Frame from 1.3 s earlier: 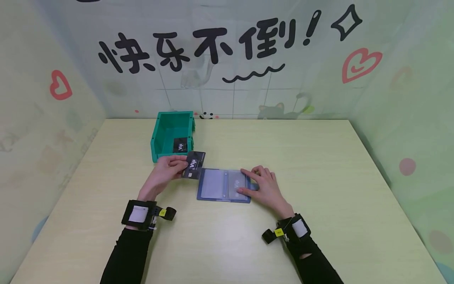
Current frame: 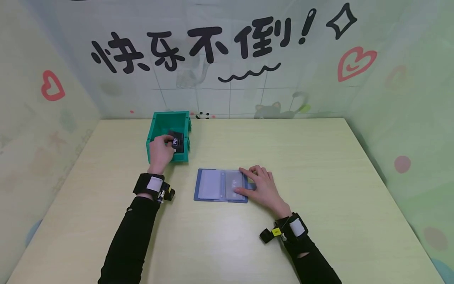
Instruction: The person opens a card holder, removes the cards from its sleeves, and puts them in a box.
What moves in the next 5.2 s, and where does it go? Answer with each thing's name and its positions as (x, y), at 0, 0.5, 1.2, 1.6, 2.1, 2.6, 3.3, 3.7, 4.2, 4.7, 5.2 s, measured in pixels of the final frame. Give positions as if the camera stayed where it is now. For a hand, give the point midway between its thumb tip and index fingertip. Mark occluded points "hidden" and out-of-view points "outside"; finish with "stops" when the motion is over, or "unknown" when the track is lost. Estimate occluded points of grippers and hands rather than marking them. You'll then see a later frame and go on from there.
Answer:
left hand: (171, 140) (176, 147) (192, 154) (218, 180) (223, 183) (223, 179) (208, 174) (217, 175) (224, 176) (223, 177) (218, 179)
right hand: (235, 179) (235, 178) (235, 178) (235, 177) (233, 177) (226, 181) (236, 176) stops

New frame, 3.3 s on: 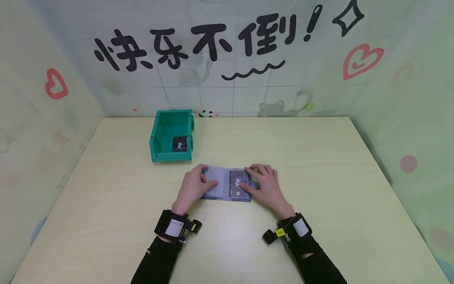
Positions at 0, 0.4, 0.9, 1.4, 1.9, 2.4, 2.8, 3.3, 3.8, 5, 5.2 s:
black VIP card: (238, 184) (238, 184) (238, 184) (237, 184) (231, 183) (229, 183) (225, 181) (208, 164) (181, 145) stops
left hand: (211, 173) (220, 174) (227, 174) (226, 176) (222, 177) (222, 178) (219, 172) (201, 157) (174, 140) (179, 151) (182, 146)

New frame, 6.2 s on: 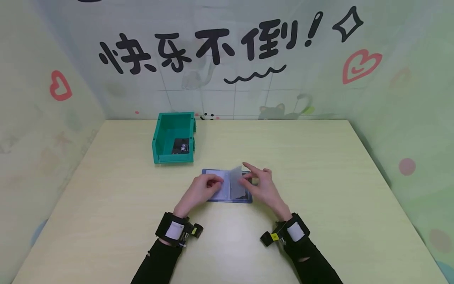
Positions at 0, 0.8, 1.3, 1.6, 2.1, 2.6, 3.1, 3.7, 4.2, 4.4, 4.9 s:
black VIP card: hidden (238, 185) (238, 185) (238, 185) (233, 185) (232, 185) (229, 185) (220, 183) (211, 179) (209, 175) (196, 163)
left hand: (220, 182) (215, 176) (211, 176) (220, 181) (222, 180) (220, 181) (220, 182) (213, 178) (204, 173) (200, 170) (189, 159)
right hand: (238, 171) (232, 181) stops

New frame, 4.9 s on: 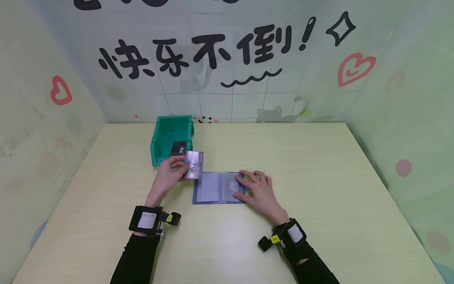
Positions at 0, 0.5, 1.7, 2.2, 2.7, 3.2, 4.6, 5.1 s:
black VIP card: (193, 165) (182, 151) (180, 147) stops
left hand: (186, 161) (175, 149) (177, 149) (190, 155) (222, 188) (221, 185) (219, 182) (220, 181)

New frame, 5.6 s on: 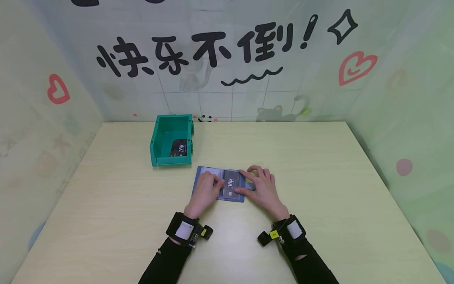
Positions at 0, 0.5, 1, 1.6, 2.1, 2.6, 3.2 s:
black VIP card: (231, 184) (225, 184) (219, 184) (211, 180) (189, 159) (175, 142) hidden
left hand: (221, 182) (216, 183) (211, 184) (202, 178) (181, 158) (167, 143) unknown

